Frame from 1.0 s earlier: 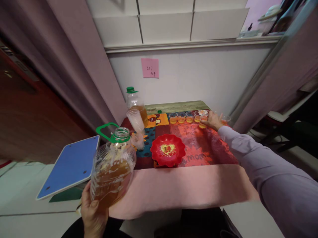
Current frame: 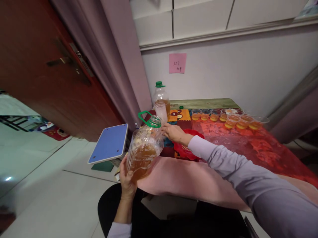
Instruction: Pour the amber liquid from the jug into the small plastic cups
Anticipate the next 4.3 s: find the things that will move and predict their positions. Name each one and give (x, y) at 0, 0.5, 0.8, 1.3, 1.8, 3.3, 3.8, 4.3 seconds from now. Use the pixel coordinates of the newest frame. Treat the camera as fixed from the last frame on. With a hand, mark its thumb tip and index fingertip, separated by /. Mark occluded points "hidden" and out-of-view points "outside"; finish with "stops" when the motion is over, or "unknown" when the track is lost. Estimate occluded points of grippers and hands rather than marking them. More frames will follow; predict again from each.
small clear plastic cup: hidden (164, 129) (165, 124) (189, 139) (192, 137) stops
left hand: (132, 168)/(126, 157) (132, 169)/(126, 156) (132, 169)/(126, 157) (132, 167)/(127, 156) (135, 167)/(128, 155) (124, 151)/(128, 149) (124, 148)/(128, 147) (123, 146)/(128, 146)
right hand: (162, 133)/(158, 131) (164, 131)/(162, 131) (168, 120)/(168, 121) (193, 140)/(191, 141) (173, 141)/(174, 129) (178, 135)/(172, 133) (180, 134)/(172, 132) (181, 133)/(173, 132)

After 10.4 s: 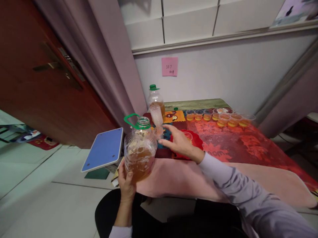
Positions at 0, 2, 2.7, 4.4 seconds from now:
small clear plastic cup: (187, 138) (208, 118) (213, 120) (213, 120)
small clear plastic cup: hidden hidden (158, 134) (185, 138)
right hand: (159, 141)/(160, 127) (203, 114)/(207, 109) (160, 134)/(156, 135) (184, 134)/(184, 127)

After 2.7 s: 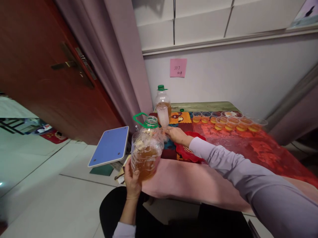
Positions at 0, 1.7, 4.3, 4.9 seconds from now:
open clear jug with green handle: (148, 150) (146, 149) (156, 149) (157, 148)
small clear plastic cup: (163, 134) (192, 140) stops
left hand: (136, 168)/(131, 157) (137, 167)/(131, 156) (127, 149)/(132, 148) (129, 147)/(133, 147)
right hand: (166, 134)/(162, 134) (192, 135)/(192, 128) (185, 134)/(173, 131) (186, 133)/(174, 130)

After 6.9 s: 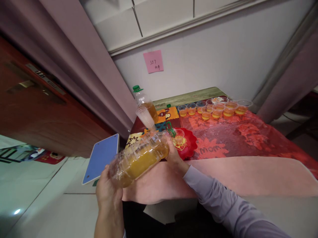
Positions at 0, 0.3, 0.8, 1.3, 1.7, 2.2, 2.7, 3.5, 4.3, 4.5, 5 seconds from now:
open clear jug with green handle: (140, 158) (140, 158) (140, 158) (140, 158) (140, 158) (140, 157) (145, 157) (134, 159) stops
small clear plastic cup: (179, 138) (179, 138) (179, 138) (179, 138) (179, 138) (179, 138) (179, 138) (176, 140) (193, 115) (197, 113) (196, 114)
left hand: (111, 163)/(115, 162) (111, 163)/(115, 161) (110, 163)/(115, 162) (111, 163)/(115, 161) (111, 163)/(115, 162) (110, 162)/(115, 162) (120, 168)/(127, 161) (132, 182)/(119, 171) stops

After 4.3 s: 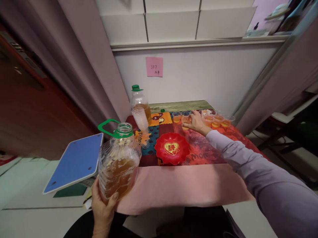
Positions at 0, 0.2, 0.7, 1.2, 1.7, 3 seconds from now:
open clear jug with green handle: (119, 163) (120, 164) (120, 165) (123, 162) (125, 163) (129, 163)
small clear plastic cup: hidden hidden hidden hidden (157, 135) (172, 144)
left hand: (117, 187)/(100, 177) (117, 188)/(99, 178) (117, 188)/(100, 178) (118, 190)/(101, 177) (119, 191)/(102, 177) (118, 186)/(102, 170)
right hand: (182, 124)/(188, 119) (185, 123)/(191, 119) (183, 121)/(191, 119) (154, 137)/(151, 133) (160, 137)/(159, 138) (147, 147)/(145, 135)

